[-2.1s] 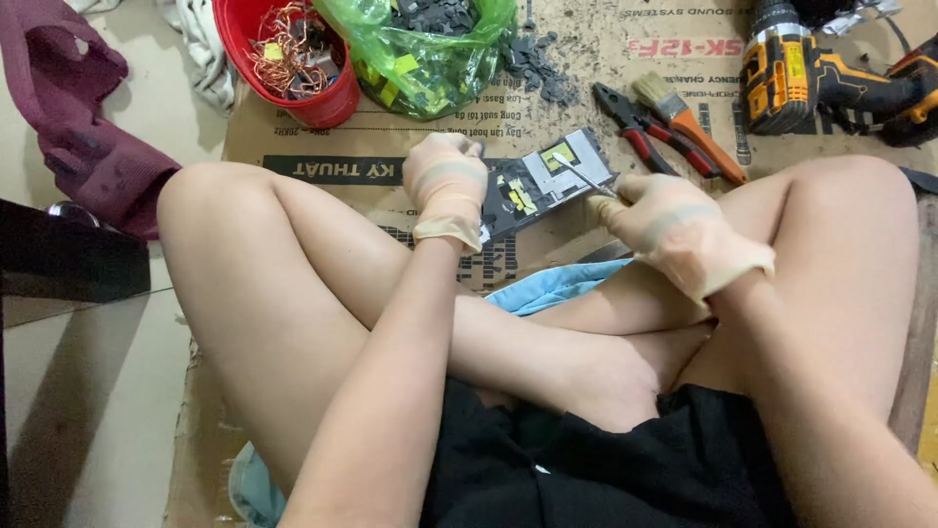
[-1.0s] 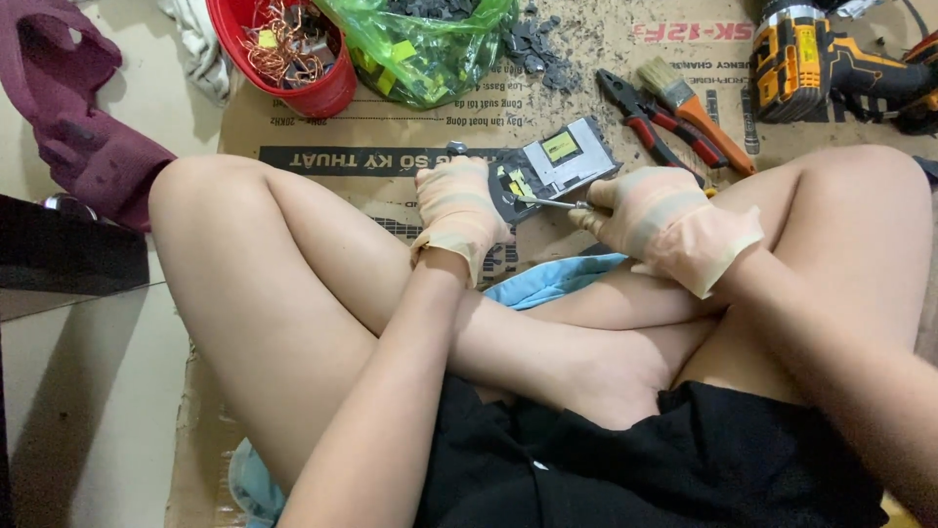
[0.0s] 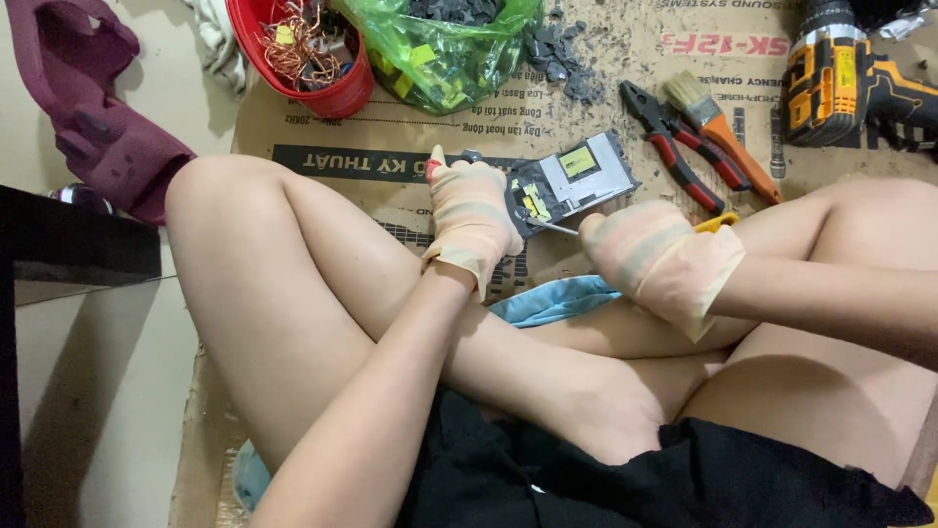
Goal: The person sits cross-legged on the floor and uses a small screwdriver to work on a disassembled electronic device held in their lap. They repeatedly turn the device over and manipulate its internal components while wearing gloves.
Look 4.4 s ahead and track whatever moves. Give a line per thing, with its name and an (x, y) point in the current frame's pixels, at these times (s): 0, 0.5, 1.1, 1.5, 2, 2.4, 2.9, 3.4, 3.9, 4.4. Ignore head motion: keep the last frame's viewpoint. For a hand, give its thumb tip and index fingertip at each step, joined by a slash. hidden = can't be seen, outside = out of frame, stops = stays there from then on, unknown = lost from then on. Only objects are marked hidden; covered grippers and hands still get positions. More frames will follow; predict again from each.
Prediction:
small flathead screwdriver: (576, 233) (578, 230) (568, 223) (566, 221) (608, 216) (612, 216) (574, 219) (569, 226) (573, 222) (565, 224)
left hand: (515, 245)/(497, 188) (514, 238)/(497, 194) (514, 235)/(500, 194) (536, 210)/(539, 192) (515, 133)/(517, 126) (520, 218)/(492, 155) (525, 247)/(482, 182) (518, 250)/(475, 189) (519, 254)/(480, 195) (518, 255)/(481, 197)
right hand: (613, 247)/(611, 247) (592, 240)/(592, 245) (598, 261)/(596, 250) (567, 237)/(571, 228) (600, 232)/(603, 221) (620, 231)/(626, 229) (586, 237)/(597, 232) (580, 234)/(586, 249) (587, 248)/(610, 233) (576, 241)/(595, 228)

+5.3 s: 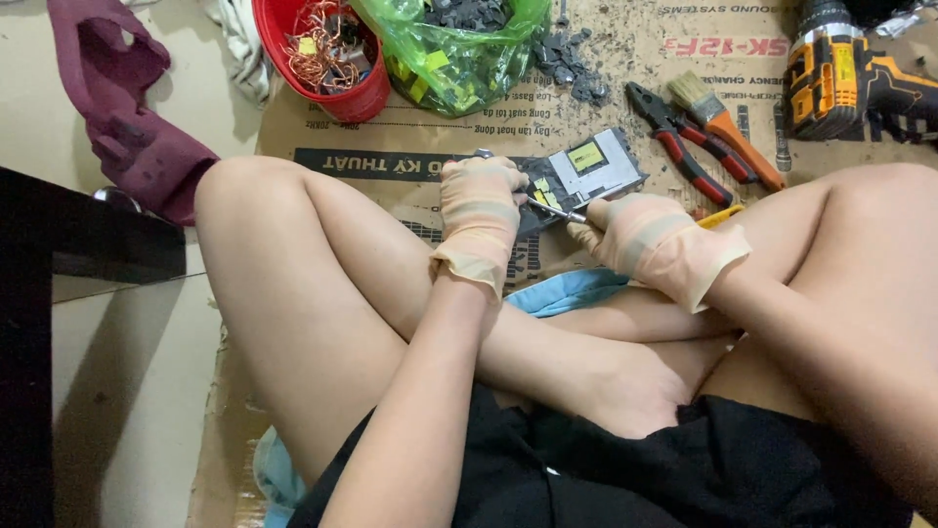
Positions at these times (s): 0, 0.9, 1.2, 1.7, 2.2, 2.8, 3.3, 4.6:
small flathead screwdriver: (575, 217) (565, 224) (581, 217) (596, 232) (597, 233) (592, 238) (582, 238) (561, 229)
small dark gray fragment: hidden (504, 111) (593, 128) stops
left hand: (529, 200)/(526, 184) (525, 124)/(519, 105) (507, 217)/(485, 181) (518, 242)/(503, 181) (517, 247)/(505, 171) (519, 255)/(505, 171) (517, 262)/(503, 176) (514, 210)/(503, 188)
right hand: (578, 227)/(599, 234) (570, 236)/(579, 233) (586, 228)/(593, 228) (609, 239)/(628, 236) (615, 248)/(635, 236) (608, 255)/(615, 248) (585, 249)/(597, 249) (567, 234)/(577, 250)

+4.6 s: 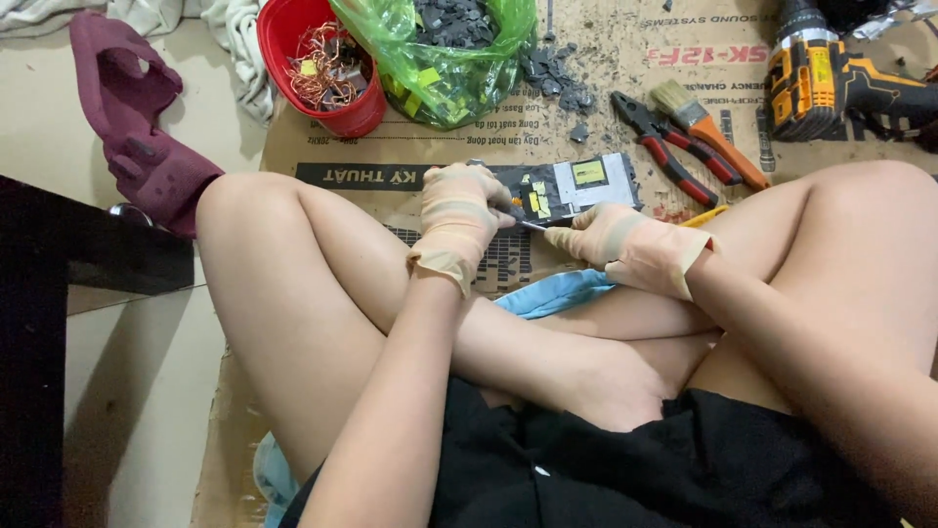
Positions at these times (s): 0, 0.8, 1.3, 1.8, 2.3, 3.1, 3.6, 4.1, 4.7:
small flathead screwdriver: (548, 230) (575, 232) (581, 210) (579, 226) (551, 217) (549, 249) (538, 250) (535, 253) (527, 243)
left hand: (503, 214)/(492, 193) (490, 251)/(465, 184) (491, 255)/(460, 196) (488, 252)/(455, 198) (488, 255)/(454, 207) (497, 248)/(466, 203) (497, 244)/(467, 200) (502, 238)/(472, 193) (502, 235)/(472, 194)
right hand: (554, 235)/(565, 251) (567, 243)/(587, 241) (598, 219)/(617, 205) (602, 235)/(613, 229) (555, 232)/(570, 224) (540, 253)/(572, 255) (533, 253)/(556, 271) (532, 264)/(547, 268) (526, 254)/(549, 276)

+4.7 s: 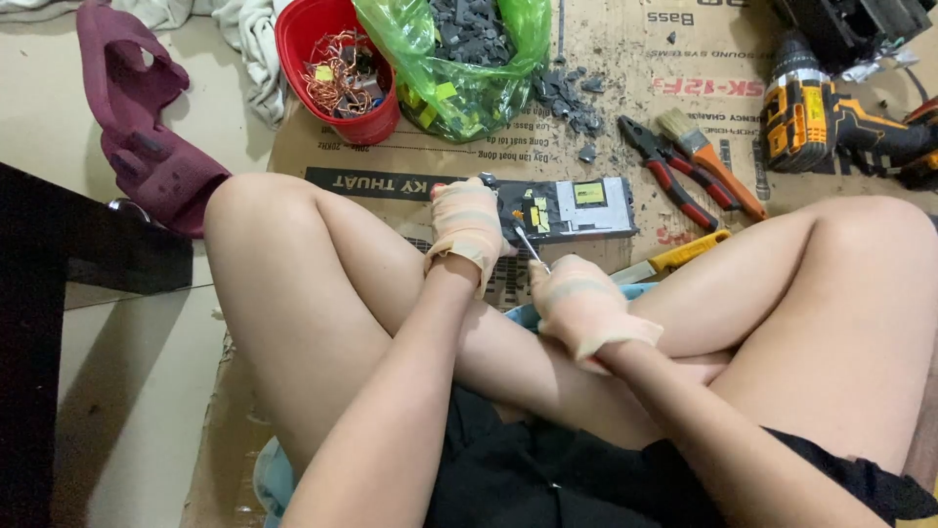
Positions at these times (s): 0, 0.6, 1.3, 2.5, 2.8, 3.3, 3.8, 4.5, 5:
black and silver electronic device with yellow labels: (553, 208) (556, 208) (564, 211) (557, 209) (563, 212) (573, 214) (561, 221) (554, 211) (560, 209)
small flathead screwdriver: (535, 258) (553, 239) hidden (580, 223) (581, 227) (590, 225) (575, 236) (536, 255) (527, 257)
left hand: (510, 249)/(480, 207) (510, 249)/(479, 211) (510, 231)/(489, 217) (522, 216)/(508, 194) (524, 197)/(504, 196) (507, 174)/(502, 175) (533, 147)/(525, 92) (498, 255)/(480, 217) (508, 241)/(478, 215)
right hand: (534, 269)/(554, 292) (543, 245)/(565, 259) (511, 251)/(528, 233) (583, 224)/(584, 249) (578, 224)/(581, 248) (585, 227)/(592, 250) (581, 247)/(580, 273) (535, 254)/(549, 275) (529, 260)/(539, 276)

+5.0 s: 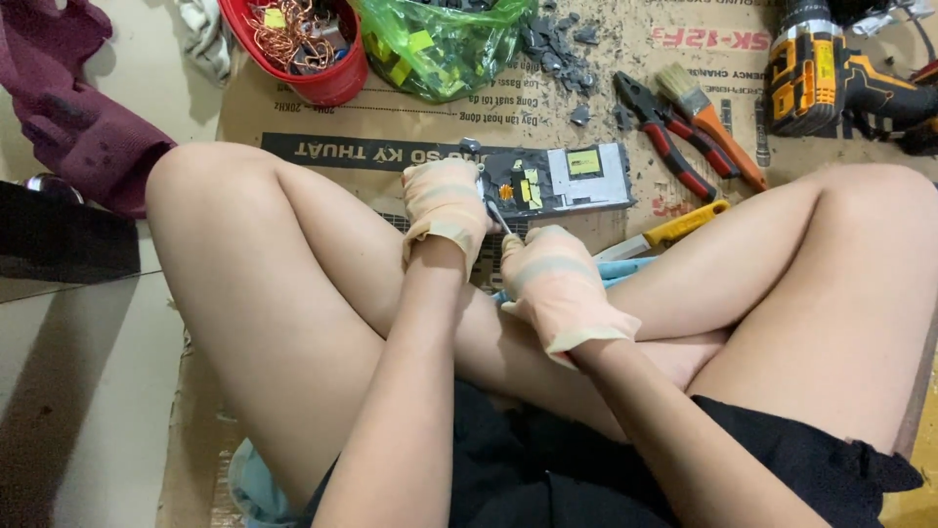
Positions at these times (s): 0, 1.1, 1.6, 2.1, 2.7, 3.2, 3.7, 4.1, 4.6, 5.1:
black and silver electronic device with yellow labels: (545, 180) (543, 187) (543, 189) (544, 185) (540, 189) (539, 188) (539, 186) (542, 182) (537, 179) (516, 189)
small flathead screwdriver: (509, 233) (500, 233) (501, 235) (505, 233) (501, 230) (495, 234) (491, 224) (496, 224) (492, 204) (500, 185)
left hand: (487, 214)/(454, 185) (474, 182)/(436, 185) (469, 180)/(431, 188) (469, 188)/(435, 190) (461, 194)/(431, 194) (459, 197)/(431, 197) (455, 203)/(431, 202) (454, 205)/(432, 203) (457, 201)/(439, 200) (453, 200)/(416, 195)
right hand: (512, 237)/(521, 253) (488, 264)/(509, 263) (497, 253)/(504, 259) (505, 234)/(514, 253) (496, 236)/(510, 257) (495, 235)/(502, 255) (490, 229)/(487, 257) (472, 259)/(488, 267) (531, 270)/(541, 266) (539, 192)/(559, 197)

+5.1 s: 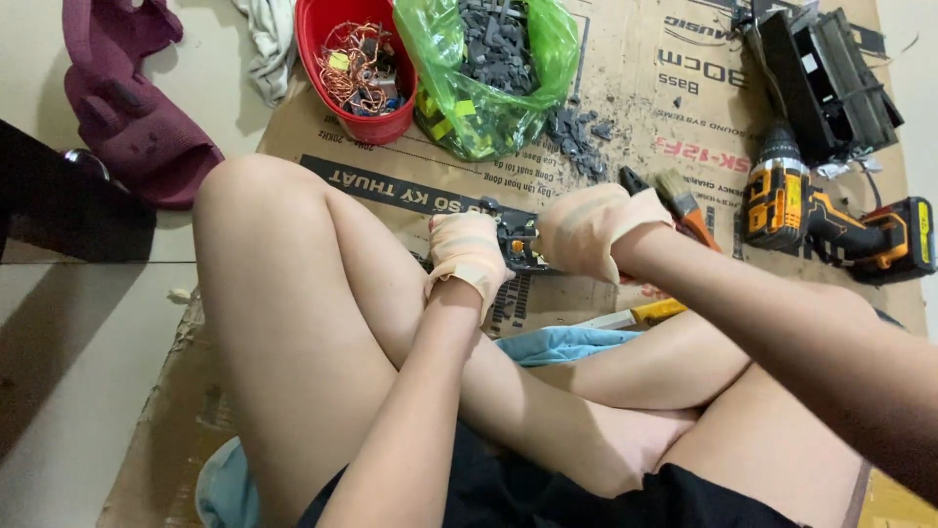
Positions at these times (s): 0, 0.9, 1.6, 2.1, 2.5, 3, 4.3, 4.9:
small flathead screwdriver: (533, 232) (539, 246) (545, 256) (553, 263) (555, 260) (530, 260) stops
left hand: (476, 237)/(444, 226) (512, 246)/(495, 219) (520, 232)/(505, 225) (506, 202)/(500, 203) (493, 229)/(505, 222) (508, 237)/(505, 215) (505, 259)/(483, 214) (508, 259)/(481, 214)
right hand: (568, 244)/(585, 252) (567, 253)/(569, 261) (553, 261)/(591, 277) (559, 270)/(593, 293) (570, 286)/(593, 295) (521, 305)/(549, 296) (522, 264)/(509, 292) (507, 267)/(517, 285)

